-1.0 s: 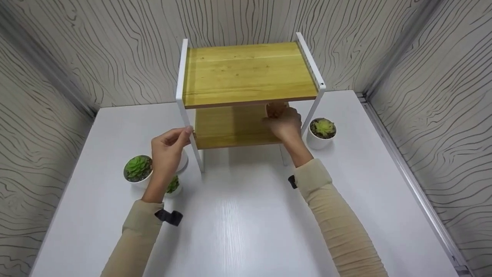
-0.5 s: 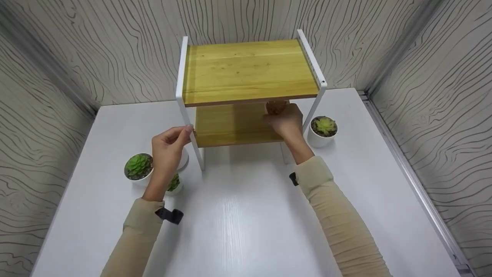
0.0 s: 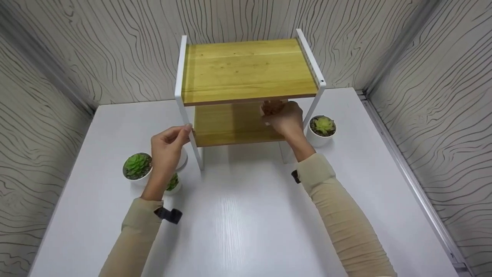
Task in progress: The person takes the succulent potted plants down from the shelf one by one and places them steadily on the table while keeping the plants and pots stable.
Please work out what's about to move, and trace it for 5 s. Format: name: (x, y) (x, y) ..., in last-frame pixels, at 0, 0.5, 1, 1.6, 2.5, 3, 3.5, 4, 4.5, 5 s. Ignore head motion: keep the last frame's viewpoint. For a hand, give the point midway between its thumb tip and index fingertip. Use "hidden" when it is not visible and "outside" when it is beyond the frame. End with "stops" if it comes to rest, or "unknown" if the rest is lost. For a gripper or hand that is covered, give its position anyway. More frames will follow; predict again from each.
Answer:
reddish succulent in small white pot: (272, 109) (268, 111) (264, 113) (260, 117) (262, 129) (262, 138) (265, 147) (273, 154) (286, 157) (301, 158)
right hand: (270, 121) (269, 120) (267, 120) (265, 124) (263, 143) (264, 151) (268, 158) (275, 164) (289, 167) (303, 167)

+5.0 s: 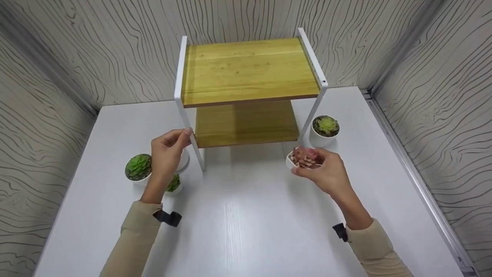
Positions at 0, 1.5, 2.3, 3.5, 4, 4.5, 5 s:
reddish succulent in small white pot: (303, 159) (329, 150) (334, 151) (331, 155) (331, 159) stops
right hand: (305, 168) (328, 159) (334, 159) (335, 164) (335, 169) stops

